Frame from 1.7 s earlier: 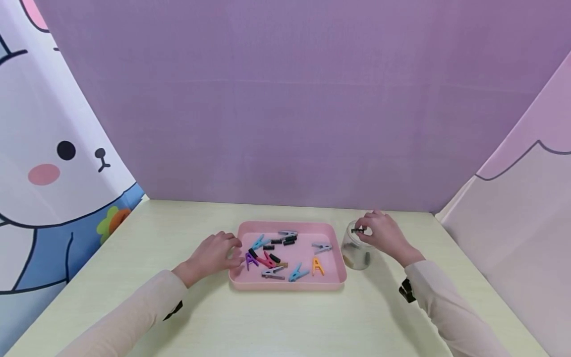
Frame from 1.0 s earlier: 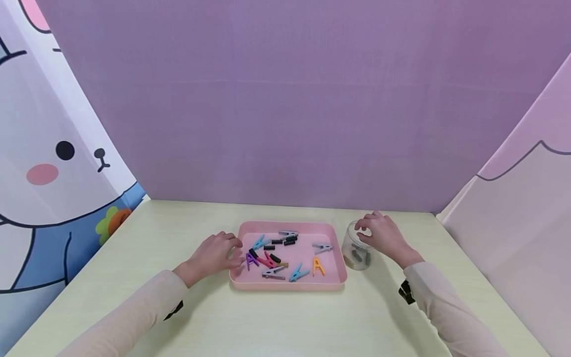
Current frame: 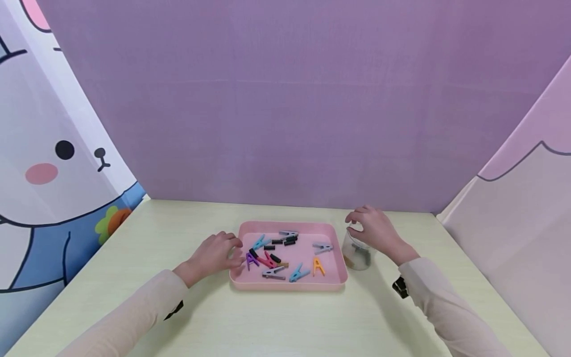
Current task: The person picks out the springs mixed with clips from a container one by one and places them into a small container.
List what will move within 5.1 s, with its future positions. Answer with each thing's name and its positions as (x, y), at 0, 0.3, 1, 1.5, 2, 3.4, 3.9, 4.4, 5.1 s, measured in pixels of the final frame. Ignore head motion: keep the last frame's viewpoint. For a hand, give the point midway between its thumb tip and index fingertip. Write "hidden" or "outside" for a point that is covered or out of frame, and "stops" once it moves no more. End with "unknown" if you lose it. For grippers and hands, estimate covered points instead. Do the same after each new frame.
thin gold spring: (283, 265) (283, 265) (283, 265) (283, 265) (283, 265) (289, 258) (303, 248) (321, 237) (348, 227)
right hand: (346, 227) (334, 234) (307, 256) (290, 262) (283, 268) (289, 260) (305, 250) (323, 240) (351, 230)

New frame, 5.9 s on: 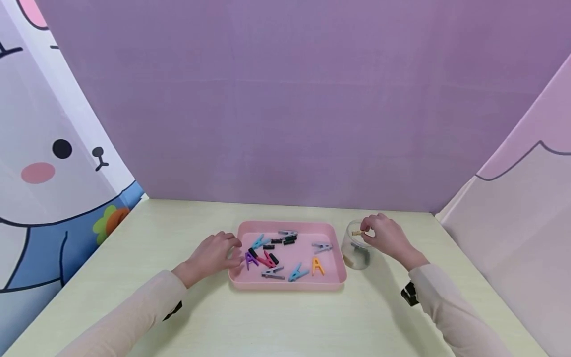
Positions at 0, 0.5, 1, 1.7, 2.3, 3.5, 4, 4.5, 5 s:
right hand: (362, 235) (361, 235) (361, 234) (353, 228) (327, 241) (282, 257) (273, 259) stops

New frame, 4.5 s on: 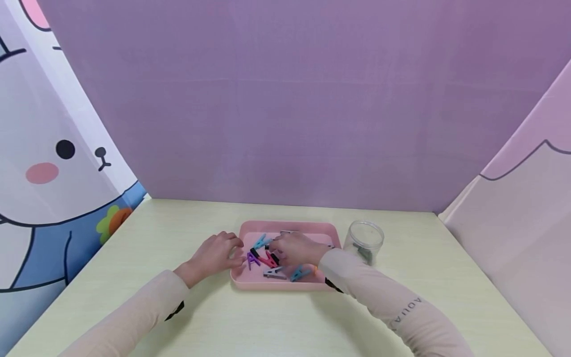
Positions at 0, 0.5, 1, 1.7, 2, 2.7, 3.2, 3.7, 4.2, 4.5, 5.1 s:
short black spring: (275, 259) (275, 258) (275, 255) (292, 251) (301, 250) (325, 238) (346, 226) (360, 228) (363, 231) (363, 231) (352, 254)
right hand: (273, 259) (274, 262) (274, 258) (289, 253) (299, 252) (324, 241) (346, 229) (361, 230) (363, 233) stops

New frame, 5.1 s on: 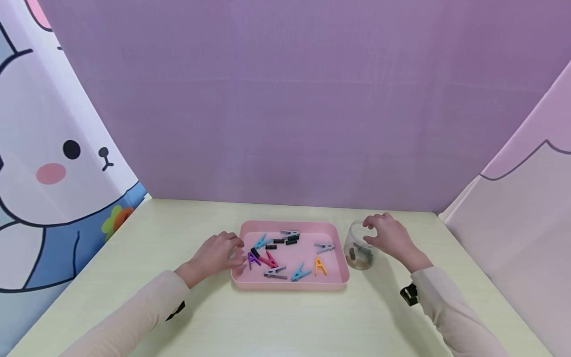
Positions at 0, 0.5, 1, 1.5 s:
right hand: (364, 234) (357, 227) (339, 232) (317, 240)

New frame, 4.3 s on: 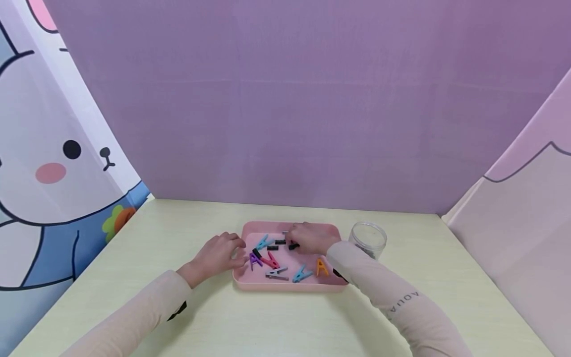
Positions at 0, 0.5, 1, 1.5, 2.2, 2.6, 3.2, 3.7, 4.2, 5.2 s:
short black spring: (294, 246) (293, 246) (298, 242) (310, 235) (333, 226) (351, 221) (365, 228) (368, 230) hidden hidden
right hand: (289, 250) (290, 249) (294, 245) (306, 237) (330, 230) (348, 225) (364, 231) (367, 234) (366, 234) (347, 224)

